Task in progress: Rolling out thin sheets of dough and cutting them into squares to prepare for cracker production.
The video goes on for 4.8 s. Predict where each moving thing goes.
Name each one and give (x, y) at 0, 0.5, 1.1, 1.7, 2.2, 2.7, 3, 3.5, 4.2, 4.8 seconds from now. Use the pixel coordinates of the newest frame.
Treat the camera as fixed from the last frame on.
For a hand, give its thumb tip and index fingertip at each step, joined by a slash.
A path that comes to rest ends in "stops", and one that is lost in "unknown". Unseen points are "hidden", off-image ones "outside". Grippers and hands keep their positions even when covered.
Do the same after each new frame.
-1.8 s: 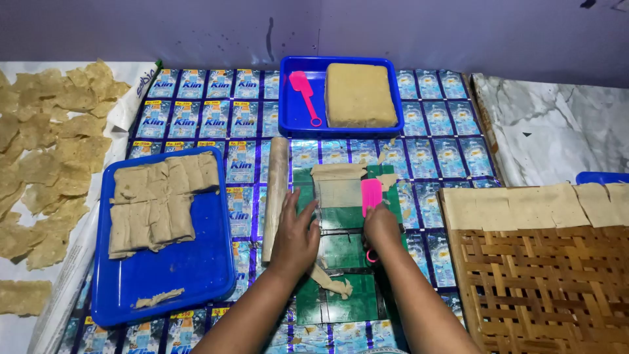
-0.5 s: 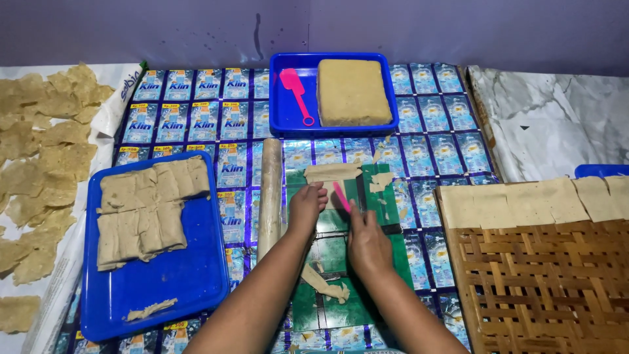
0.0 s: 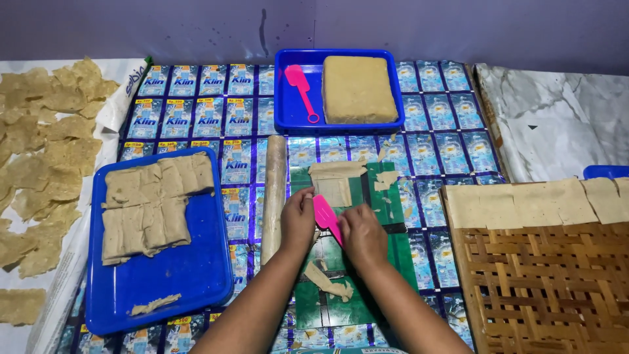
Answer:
pink plastic spatula: (330, 223) (327, 227) (326, 227) (326, 227) (325, 230) (382, 212) (376, 207) (347, 208) (369, 208) (359, 213)
left hand: (309, 198)/(315, 191) (312, 210)/(314, 199) (309, 217)/(312, 202) (308, 218)/(312, 203) (305, 215)/(307, 199) (325, 191)/(331, 181) (332, 188)/(339, 184) (319, 178)/(336, 184) (341, 196)/(334, 185) (357, 186)/(363, 174)
right hand: (340, 221)/(343, 221) (344, 205)/(351, 206) (346, 202)/(353, 205) (368, 195)/(371, 201) (328, 252)/(339, 239) (379, 223)/(380, 233) (376, 219)/(378, 230) (350, 227)/(355, 231) (365, 225)/(366, 233) (360, 221)/(355, 231)

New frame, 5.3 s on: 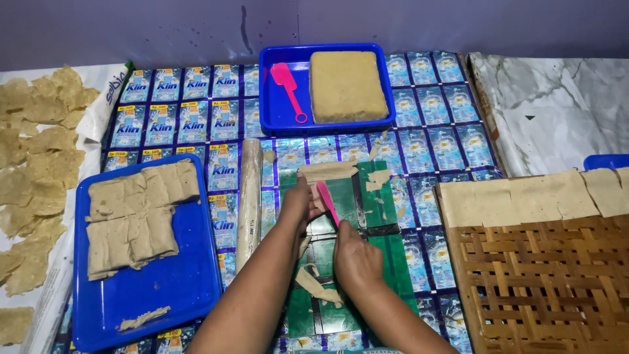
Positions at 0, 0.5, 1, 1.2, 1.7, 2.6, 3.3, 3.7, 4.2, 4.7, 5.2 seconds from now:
pink plastic spatula: (331, 210) (347, 216) (327, 232) (327, 232) (327, 232) (327, 232) (327, 232) (327, 232) (327, 232) (338, 233) (378, 174)
thin dough square: (316, 198) (298, 196) (338, 235) (360, 252) (467, 225) (474, 250) (476, 251) (472, 255) stops
left hand: (299, 174)/(319, 186) (293, 182)/(291, 183) (322, 214)/(326, 212) (338, 230)/(340, 230) (357, 283)/(356, 257) (342, 293)/(337, 269) (341, 291)/(335, 269) (339, 291)/(335, 270) (318, 284)/(314, 259) (311, 282)/(300, 254) (302, 187)/(309, 172)
right hand: (341, 237)/(346, 233) (351, 237)/(360, 229) (371, 209)/(348, 214) (394, 235)/(377, 236) (494, 221)/(483, 217) (501, 262)/(487, 252) (506, 265)/(495, 250) (519, 285)/(515, 274) (347, 268)/(349, 265) (350, 244)/(351, 241) (390, 182)/(388, 182)

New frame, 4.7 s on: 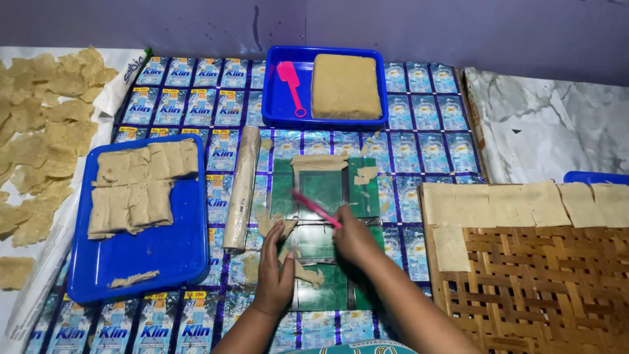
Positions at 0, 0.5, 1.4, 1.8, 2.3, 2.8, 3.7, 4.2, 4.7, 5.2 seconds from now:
pink plastic spatula: (322, 213) (366, 165) (347, 242) (337, 251) stops
plastic-wrapped rolling pin: (242, 188) (242, 188) (242, 188) (259, 186) (317, 172) (314, 178) (308, 189) (306, 197) (308, 197) (305, 213)
long piece of dough: (319, 162) (320, 160) (297, 166) stops
left hand: (292, 254)/(283, 227) (293, 171)/(302, 158) (284, 187)/(288, 174) (261, 205)/(250, 176) (295, 158)/(285, 160) (280, 165)/(276, 168) (271, 168)/(272, 154) (272, 184)/(270, 168) (275, 183)/(270, 164) (274, 209)/(268, 188)
right hand: (333, 228)/(335, 225) (378, 175)/(376, 175) (367, 249)/(363, 245) (361, 216)/(356, 207) (344, 157)/(351, 164) (343, 162)/(349, 168) (329, 160)/(331, 140) (330, 178)/(327, 160) (331, 178)/(333, 157) (330, 204)/(340, 180)

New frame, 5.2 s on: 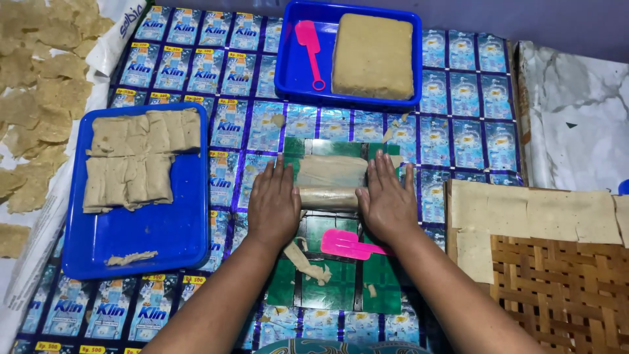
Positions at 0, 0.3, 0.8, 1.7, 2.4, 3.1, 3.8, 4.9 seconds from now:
plastic-wrapped rolling pin: (329, 198) (328, 190) (328, 167) (331, 194) (329, 193) (336, 178) (332, 171) (329, 204)
left hand: (295, 189)/(290, 166) (293, 168)/(289, 148) (293, 115)/(280, 93) (304, 172)/(293, 149) (312, 166)/(304, 141) (317, 144)/(305, 120) (309, 150)/(302, 124) (303, 215)/(295, 188)
right hand: (357, 189)/(370, 163) (357, 168)/(370, 143) (362, 132)/(371, 108) (358, 211)/(359, 181) (351, 193)/(377, 169) (360, 156)/(375, 135) (356, 145)/(368, 127) (355, 216)/(367, 182)

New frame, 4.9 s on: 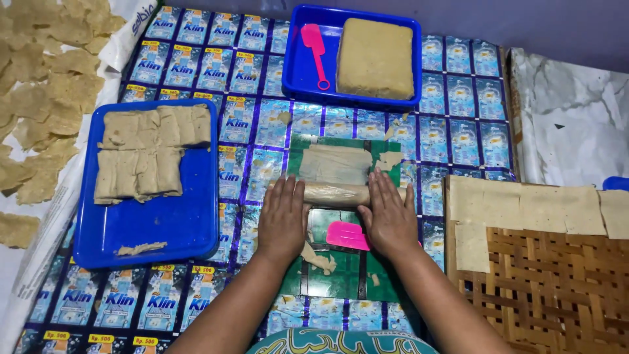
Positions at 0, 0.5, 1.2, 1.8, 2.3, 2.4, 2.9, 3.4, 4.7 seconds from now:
pink plastic spatula: (362, 239) (361, 246) (395, 202) (389, 195) (360, 193) (354, 193) (376, 172) (386, 165) (381, 200)
plastic-wrapped rolling pin: (335, 195) (299, 168) (270, 159) stops
left hand: (310, 206)/(302, 180) (287, 206)/(270, 196) (267, 203)/(253, 180) stops
right hand: (358, 207)/(370, 176) (349, 262)/(362, 234) (403, 210)/(404, 209) (397, 197)/(397, 199) (369, 201)/(368, 197) (362, 199)/(361, 195) (384, 178)/(384, 176) (394, 169)/(395, 168) (379, 204)/(389, 207)

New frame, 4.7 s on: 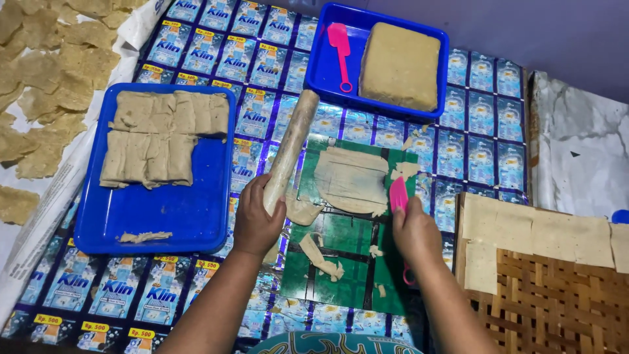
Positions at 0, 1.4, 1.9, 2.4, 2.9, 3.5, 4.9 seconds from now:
pink plastic spatula: (401, 208) (382, 190) (338, 186) (334, 193) (334, 223) (372, 240) (393, 201)
left hand: (282, 199)/(271, 178) (281, 202)/(270, 179) (280, 201)/(268, 179) (278, 202)/(266, 180) (276, 202)/(265, 180) (278, 203)/(267, 180) (327, 231)/(339, 214)
right hand: (396, 212)/(405, 215) (382, 192)/(389, 193) (338, 188)/(345, 187) (334, 196)/(341, 193) (334, 227)/(341, 226) (372, 234)/(369, 235) (387, 210)/(389, 198)

